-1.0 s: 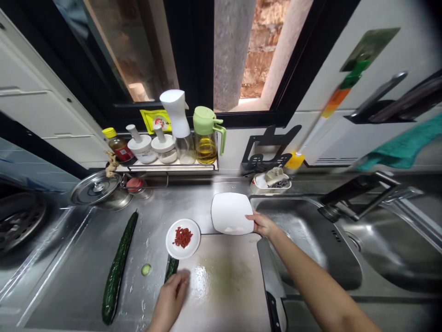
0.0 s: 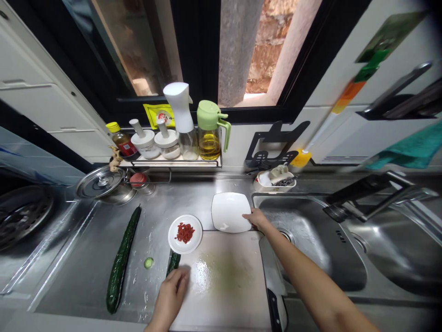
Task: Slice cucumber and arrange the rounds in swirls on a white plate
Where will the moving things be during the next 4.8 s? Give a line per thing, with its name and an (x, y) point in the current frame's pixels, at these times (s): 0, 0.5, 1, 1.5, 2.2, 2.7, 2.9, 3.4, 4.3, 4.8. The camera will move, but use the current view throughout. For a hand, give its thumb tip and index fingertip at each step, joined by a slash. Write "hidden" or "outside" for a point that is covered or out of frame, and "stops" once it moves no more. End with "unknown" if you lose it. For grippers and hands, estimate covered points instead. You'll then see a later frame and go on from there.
short cucumber piece: (173, 263) (174, 263) (199, 276) (232, 274) (228, 271) (226, 266) stops
black-handled kitchen knife: (270, 277) (270, 277) (269, 273) (274, 277) (243, 272) (239, 275) (239, 283) (240, 286) (240, 281) (238, 278)
left hand: (185, 276)/(189, 274) (176, 265)/(171, 258) (199, 281)/(200, 269) (232, 279)/(235, 268) (228, 278)/(231, 267) stops

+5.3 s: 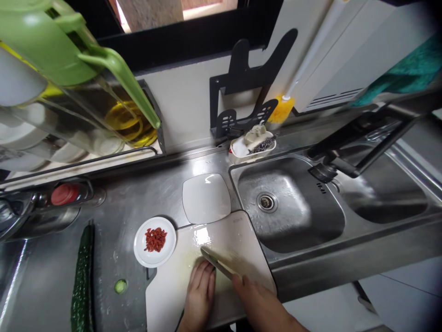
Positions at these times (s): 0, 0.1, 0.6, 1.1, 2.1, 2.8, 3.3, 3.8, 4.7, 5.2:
black-handled kitchen knife: (220, 265) (219, 264) (223, 265) (230, 280) (227, 276) (220, 265) (222, 268) (228, 282) (225, 280) (221, 274)
right hand: (251, 290)/(236, 287) (248, 287)/(235, 286) (262, 299)/(241, 288) (275, 316)/(250, 303) (265, 305)/(245, 298) (249, 289)/(235, 285) (261, 300)/(240, 290) (269, 315)/(246, 305) (263, 309)/(242, 300) (255, 299)/(239, 296)

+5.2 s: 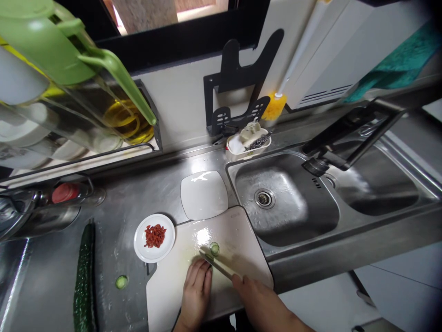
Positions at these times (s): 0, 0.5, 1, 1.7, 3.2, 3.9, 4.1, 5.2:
black-handled kitchen knife: (219, 267) (216, 263) (225, 274) (226, 277) (218, 261) (226, 276) (225, 276) (218, 265)
right hand: (252, 289)/(237, 287) (246, 286)/(233, 283) (265, 304)/(244, 295) (265, 303)/(245, 297) (248, 285)/(234, 280) (264, 302)/(245, 299) (264, 302)/(245, 299) (249, 288)/(236, 287)

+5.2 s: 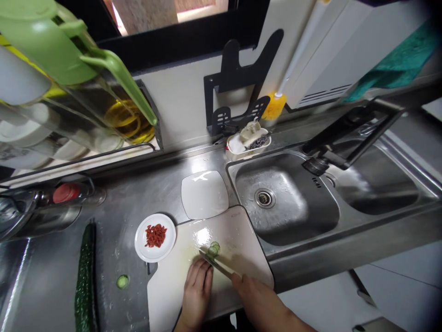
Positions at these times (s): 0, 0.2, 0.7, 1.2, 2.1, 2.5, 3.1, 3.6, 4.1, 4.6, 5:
black-handled kitchen knife: (219, 265) (217, 262) (220, 262) (226, 276) (222, 270) (219, 267) (215, 262) (224, 271) (225, 274) (222, 271) (218, 265)
right hand: (249, 287)/(237, 286) (246, 283)/(234, 282) (251, 288)/(236, 281) (263, 300)/(244, 295) (258, 295)/(240, 290) (249, 288)/(236, 287) (245, 283)/(233, 281) (261, 297)/(241, 290) (264, 301)/(243, 293) (258, 295)/(241, 291) (248, 287)/(237, 287)

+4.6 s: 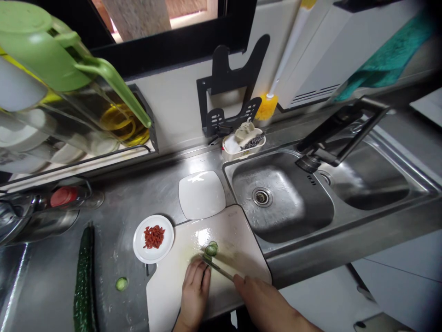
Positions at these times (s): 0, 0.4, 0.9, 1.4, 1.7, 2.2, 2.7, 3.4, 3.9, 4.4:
black-handled kitchen knife: (220, 269) (216, 263) (214, 260) (222, 269) (223, 273) (221, 277) (219, 274) (211, 263) (216, 261) (222, 277)
right hand: (255, 291)/(238, 288) (245, 283)/(234, 284) (243, 280)/(231, 278) (260, 296)/(240, 288) (258, 296)/(242, 293) (257, 299)/(241, 296) (252, 295)/(238, 293) (238, 283)/(228, 281) (248, 287)/(233, 283) (262, 302)/(242, 295)

